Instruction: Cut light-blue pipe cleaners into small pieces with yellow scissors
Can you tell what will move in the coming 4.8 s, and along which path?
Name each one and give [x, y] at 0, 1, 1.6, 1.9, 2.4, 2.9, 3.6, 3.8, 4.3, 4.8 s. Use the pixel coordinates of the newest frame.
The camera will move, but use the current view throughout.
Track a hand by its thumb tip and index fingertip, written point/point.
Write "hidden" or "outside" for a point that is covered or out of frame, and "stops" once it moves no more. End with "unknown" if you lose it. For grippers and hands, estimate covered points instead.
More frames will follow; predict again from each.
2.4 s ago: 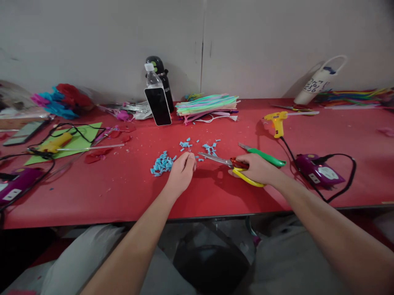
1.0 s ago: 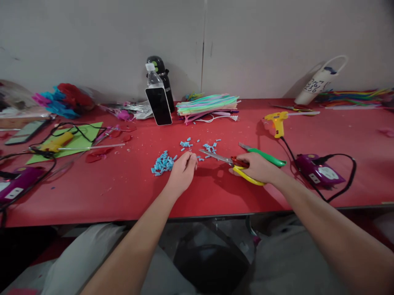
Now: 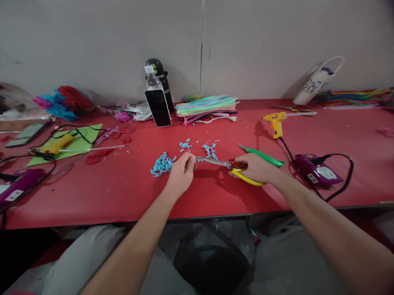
yellow and red handled scissors: [231, 166] [230, 166] [231, 165] [231, 166] [232, 159] [235, 160] [235, 156] [235, 156] [232, 156] [232, 169]
small light-blue pipe cleaner piece: hidden hidden hidden hidden hidden hidden hidden hidden [200, 160] [192, 175]
left hand: [195, 158]/[195, 168] [193, 158]/[194, 166] [193, 159]/[194, 166] [194, 158]/[195, 166] [176, 148]/[177, 150] [195, 159]/[198, 158] [205, 157]/[205, 156] [205, 158]/[205, 159] [195, 158]/[195, 160] [194, 173]/[188, 179]
right hand: [233, 172]/[244, 172] [233, 172]/[244, 172] [232, 172]/[243, 171] [232, 172]/[243, 172] [235, 166]/[245, 167] [243, 166]/[249, 168] [241, 163]/[244, 163] [241, 164]/[244, 165] [237, 163]/[243, 164] [234, 174]/[245, 172]

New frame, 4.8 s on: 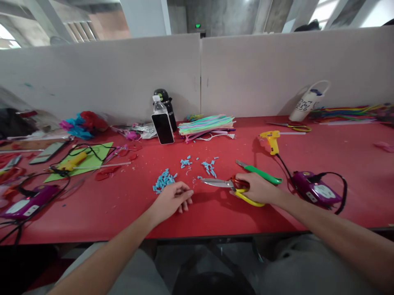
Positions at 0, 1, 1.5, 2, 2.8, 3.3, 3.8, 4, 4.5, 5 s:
yellow and red handled scissors: [231, 186] [229, 185] [231, 187] [230, 190] stops
right hand: [234, 191]/[244, 189] [234, 190]/[241, 188] [237, 193]/[241, 191] [236, 196]/[242, 194] [234, 199]/[239, 197] stops

